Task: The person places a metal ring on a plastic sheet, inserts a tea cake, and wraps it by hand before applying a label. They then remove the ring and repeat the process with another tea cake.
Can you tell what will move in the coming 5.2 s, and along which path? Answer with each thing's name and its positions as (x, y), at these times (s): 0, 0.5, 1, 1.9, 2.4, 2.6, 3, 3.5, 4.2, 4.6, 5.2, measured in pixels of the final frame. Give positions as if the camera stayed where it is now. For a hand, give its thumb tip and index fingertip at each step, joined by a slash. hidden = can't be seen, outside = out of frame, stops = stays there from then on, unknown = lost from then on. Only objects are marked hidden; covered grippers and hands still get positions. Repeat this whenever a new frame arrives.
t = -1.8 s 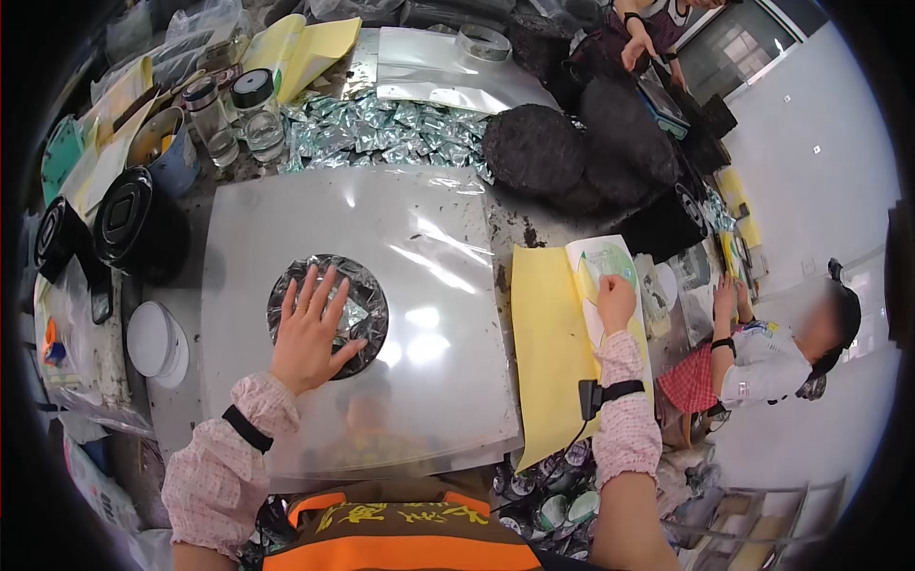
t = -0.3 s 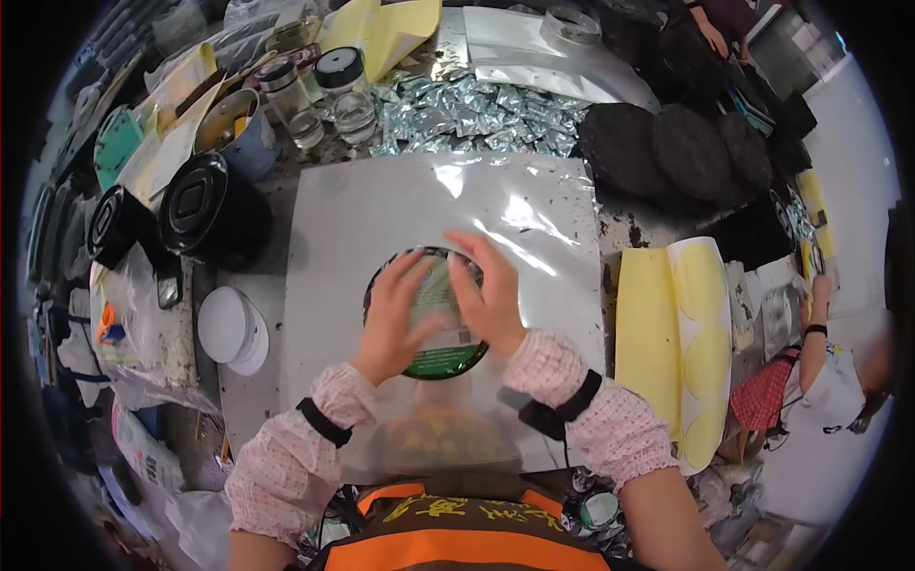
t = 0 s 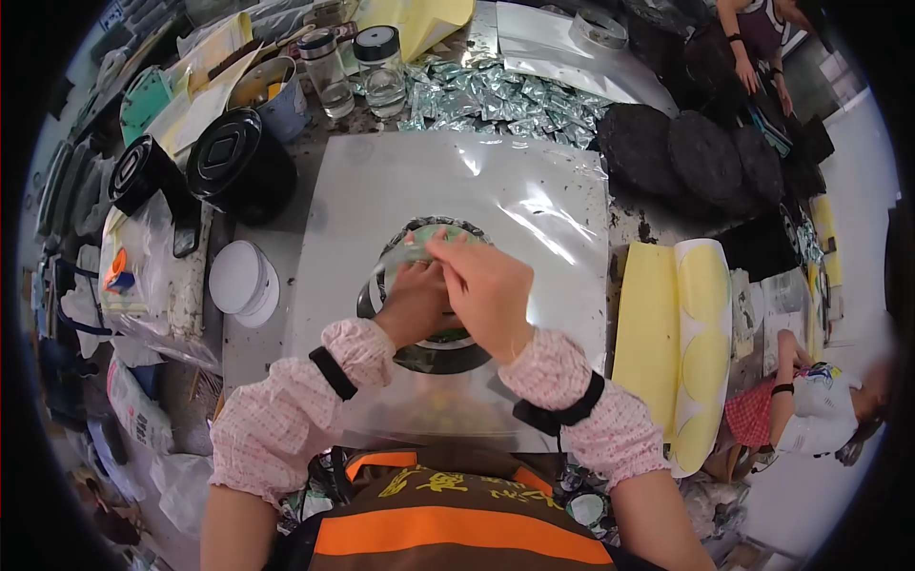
metal ring mold: (426, 305) (465, 330) (459, 315) (446, 303) (361, 417) (477, 354) (456, 287) stops
plastic-wrapped dark tea cake: (433, 281) (340, 300) hidden hidden hidden hidden hidden hidden hidden hidden hidden
round green label: (433, 284) (340, 304) hidden hidden hidden hidden hidden hidden hidden hidden hidden
clear plastic wrapping sheet: (457, 214) (457, 214) (400, 309) (448, 275) (434, 303) (409, 301) (451, 280) (463, 279) (455, 280) stops
dark round tea cake: (705, 160) (705, 160) (705, 160) (705, 160) (705, 160) (705, 160) (705, 160) (705, 160) (705, 160) (705, 159) (613, 135)
left hand: (469, 313)/(470, 265) (289, 293)/(288, 265) (314, 414)/(308, 406) (326, 372)/(322, 368) (391, 210)/(392, 208) (320, 354)/(304, 348) (325, 412)/(321, 405) (300, 332)/(303, 316) (242, 290)/(240, 292) (239, 289)/(236, 297) (242, 288)/(242, 290)
right hand: (455, 262)/(441, 244) (517, 302)/(516, 284) (486, 367)/(498, 342) (458, 375)/(475, 349) (428, 465)/(419, 417) (490, 416)/(512, 400) (479, 358)/(497, 341) (696, 322)/(715, 315) (675, 287)/(706, 269) (707, 187)/(715, 206) (647, 167)/(653, 163)

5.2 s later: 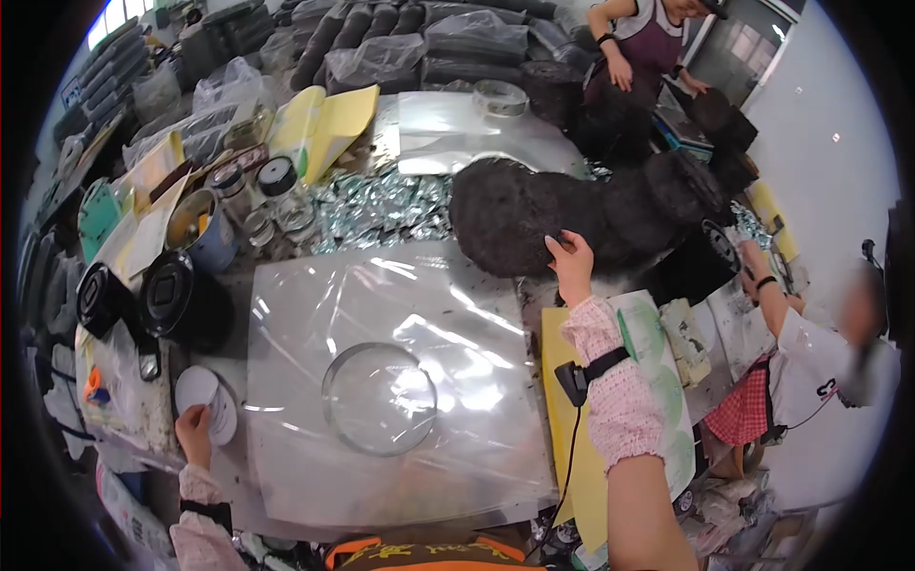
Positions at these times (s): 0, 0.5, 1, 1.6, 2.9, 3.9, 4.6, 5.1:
clear plastic wrapping sheet: (393, 378) (393, 378) (393, 378) (393, 378) (393, 378) (387, 398) (385, 387) (379, 381)
white paper disc: (199, 397) (366, 402) hidden hidden hidden hidden hidden hidden
dark round tea cake: (508, 217) (464, 268) (380, 397) (381, 392) hidden hidden hidden hidden
dark round tea cake: hidden hidden (480, 239) (477, 240) (370, 401) stops
left hand: (205, 409)/(205, 410) (376, 445)/(378, 429) (176, 320)/(170, 313) (171, 320)/(167, 316) (319, 376)/(322, 354) (381, 514)/(371, 476) (404, 474)/(373, 420) (374, 427)/(365, 408)
right hand: (546, 240)/(554, 233) (520, 279)/(527, 261) (431, 380)/(437, 357) (518, 276)/(512, 248) (419, 452)/(390, 430) (359, 433)/(349, 373) (376, 425)/(366, 392) (473, 434)/(484, 415)

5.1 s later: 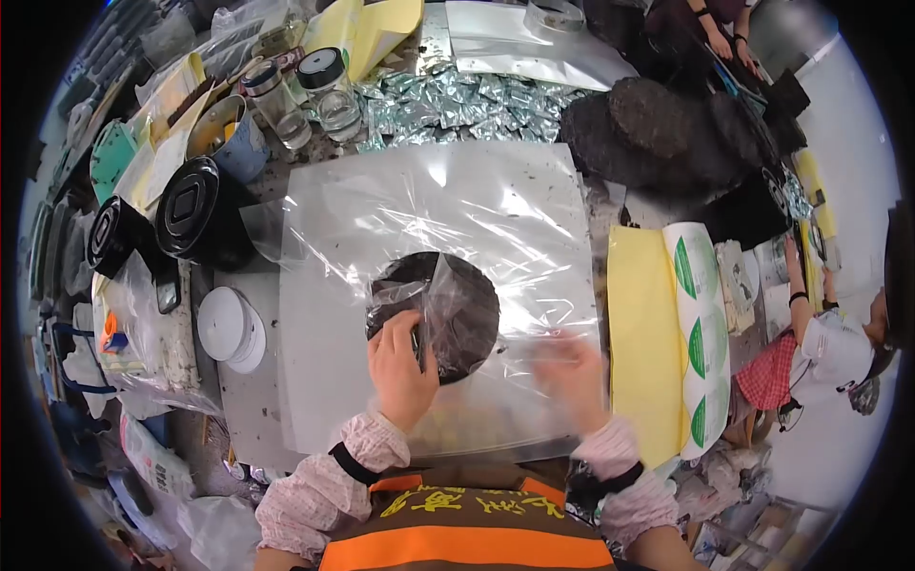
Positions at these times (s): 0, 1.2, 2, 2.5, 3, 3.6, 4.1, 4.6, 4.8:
clear plastic wrapping sheet: (429, 293) (425, 314) stops
small foil sachet: hidden hidden (524, 149) (508, 119) (435, 300) hidden hidden hidden hidden
round green label: (708, 420) (708, 420) (708, 420) (708, 420) (708, 420) (708, 420) (720, 409) (744, 446) (705, 436)
left hand: (428, 345)/(421, 322) (430, 333)/(434, 290) (450, 341)/(442, 291) (451, 343)/(444, 291) (453, 357)/(432, 288) (444, 342)/(452, 290) (427, 343)/(454, 292) (446, 339)/(451, 293) (446, 338)/(445, 287)
right hand: (538, 355)/(547, 334) (426, 345)/(419, 315) (526, 149)/(531, 147) (512, 113)/(517, 114) (435, 311)/(447, 300) (694, 377)/(706, 366) (698, 427)/(707, 421) (747, 469)/(756, 471) (662, 385)/(694, 357)

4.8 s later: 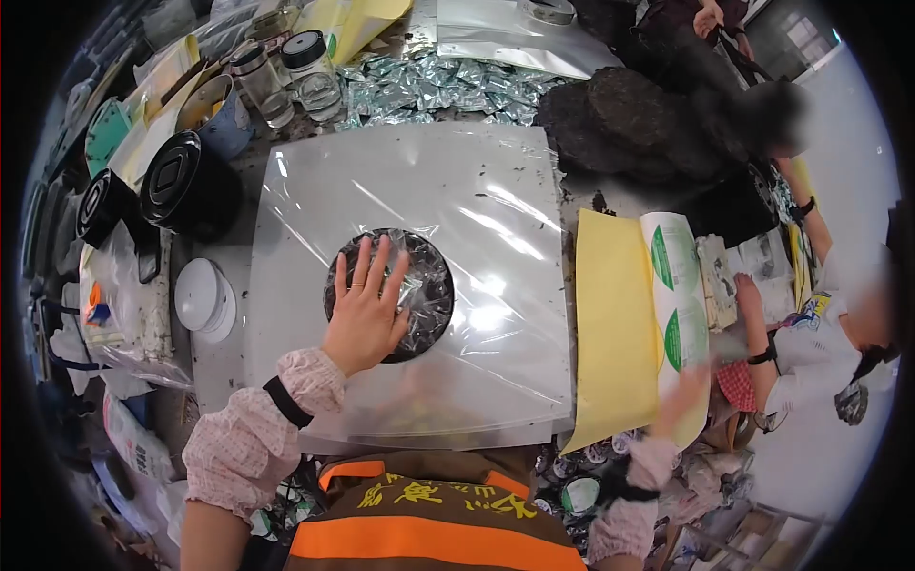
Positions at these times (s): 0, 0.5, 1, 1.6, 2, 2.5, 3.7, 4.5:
metal ring mold: (395, 293) (395, 293) (395, 293) (394, 319) (403, 355) (424, 279) (423, 306) (382, 276)
clear plastic wrapping sheet: (389, 294) (389, 294) (389, 294) (389, 294) (252, 362) hidden hidden hidden
dark round tea cake: (389, 294) (389, 294) (389, 294) (389, 294) (252, 362) hidden hidden hidden
round green label: (679, 432) (371, 290) (392, 280) (371, 299) (253, 364) hidden hidden hidden
clear plastic wrapping sheet: (429, 250) (429, 250) (429, 250) (429, 250) (429, 250) (400, 274) (376, 304) (397, 284)
left hand: (405, 311)/(405, 258) (410, 331)/(412, 285) (371, 278)/(374, 250) (366, 334)/(368, 303) (212, 348)/(214, 323) (344, 348)/(345, 311) (312, 404)/(318, 383) (218, 316)/(181, 254)
right hand: (631, 373)/(665, 345) (377, 340)/(392, 269) (362, 319)/(361, 275) (452, 281)/(444, 262) (448, 318)/(445, 299) (469, 336)/(482, 311) (465, 378)/(478, 355) (494, 466)/(474, 453)

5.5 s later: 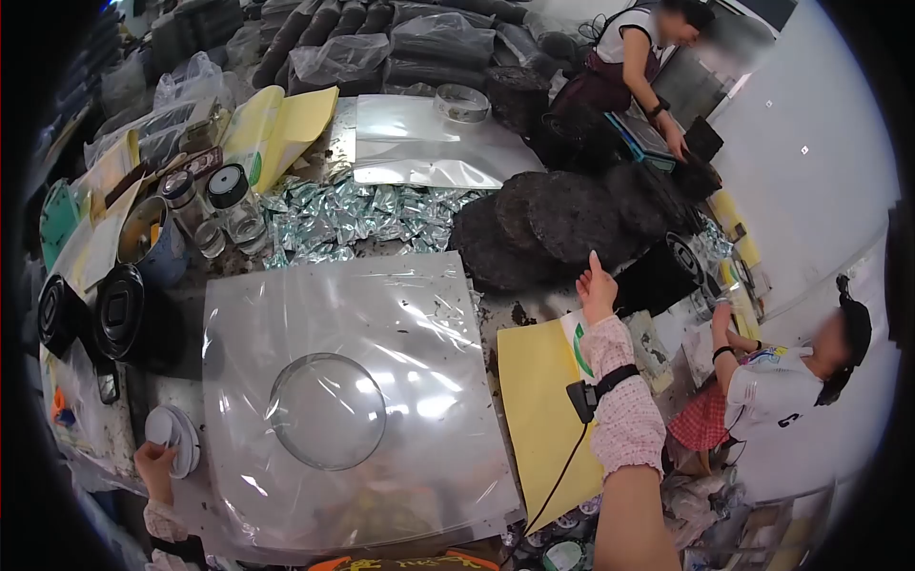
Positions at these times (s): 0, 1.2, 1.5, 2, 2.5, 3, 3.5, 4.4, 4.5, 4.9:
round black lid: (117, 311) (117, 311) (117, 311) (121, 306) (121, 308) (265, 363) (328, 404) (120, 310) stops
white paper disc: (164, 433) (311, 429) hidden hidden hidden hidden hidden hidden hidden hidden
dark round tea cake: (578, 217) (372, 383) (320, 405) (328, 406) (328, 406) (328, 406) (328, 406) hidden hidden hidden
dark round tea cake: (522, 208) (522, 208) (522, 208) (522, 208) (558, 218) (525, 254) (423, 323) (307, 415) (311, 414) (317, 410)
left hand: (169, 450)/(166, 451) (308, 438)/(295, 406) (276, 406)/(249, 373) (131, 342)/(122, 342) (131, 336)/(130, 335) (260, 457)/(263, 440) (354, 445)/(369, 400) (282, 402)/(282, 380) (280, 402)/(282, 379) (321, 424)/(348, 381)
right hand: (593, 255)/(590, 266) (442, 367)/(420, 353) (362, 374)/(369, 355) (488, 345)/(493, 336) (591, 249)/(590, 253) (547, 306)/(538, 298) (432, 337)/(405, 327) (342, 408)/(360, 350) (316, 456)/(296, 384) (313, 454)/(308, 410)

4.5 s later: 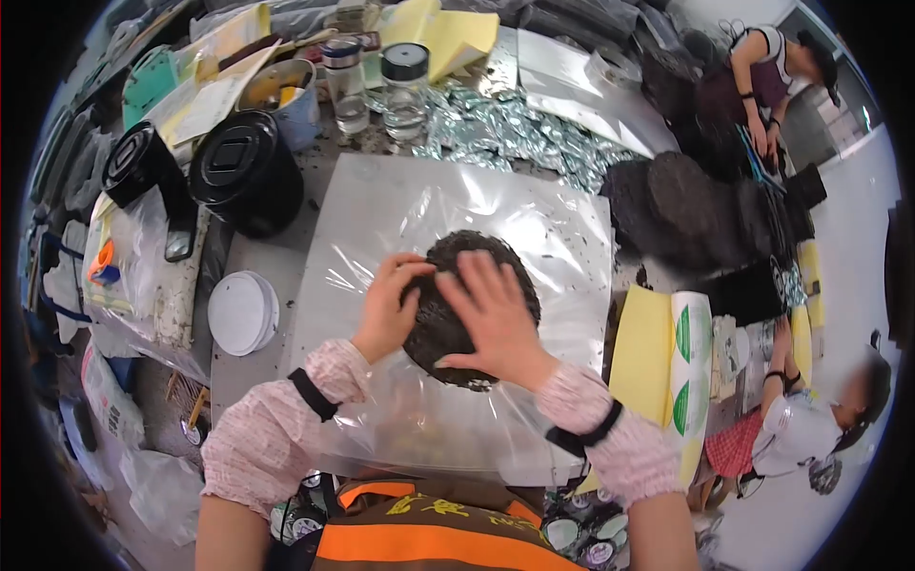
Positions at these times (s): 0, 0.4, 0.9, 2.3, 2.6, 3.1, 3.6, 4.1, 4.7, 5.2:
dark round tea cake: (469, 308) (458, 313) (456, 313) (456, 320) stops
left hand: (413, 291)/(428, 266) (443, 326)/(489, 288) (486, 217)/(489, 199) (450, 349)/(447, 336) (451, 365)/(455, 329) (478, 346)/(474, 306) (474, 347)/(482, 283) (479, 340)/(481, 289) stops
right hand: (440, 358)/(451, 274) (425, 357)/(429, 310) (421, 345)/(431, 278) (631, 338)/(631, 320) (479, 334)/(490, 294) (544, 273)/(555, 245) (466, 320)/(464, 308) (570, 206)/(570, 211) (600, 182)/(606, 184) (595, 164)/(599, 165)

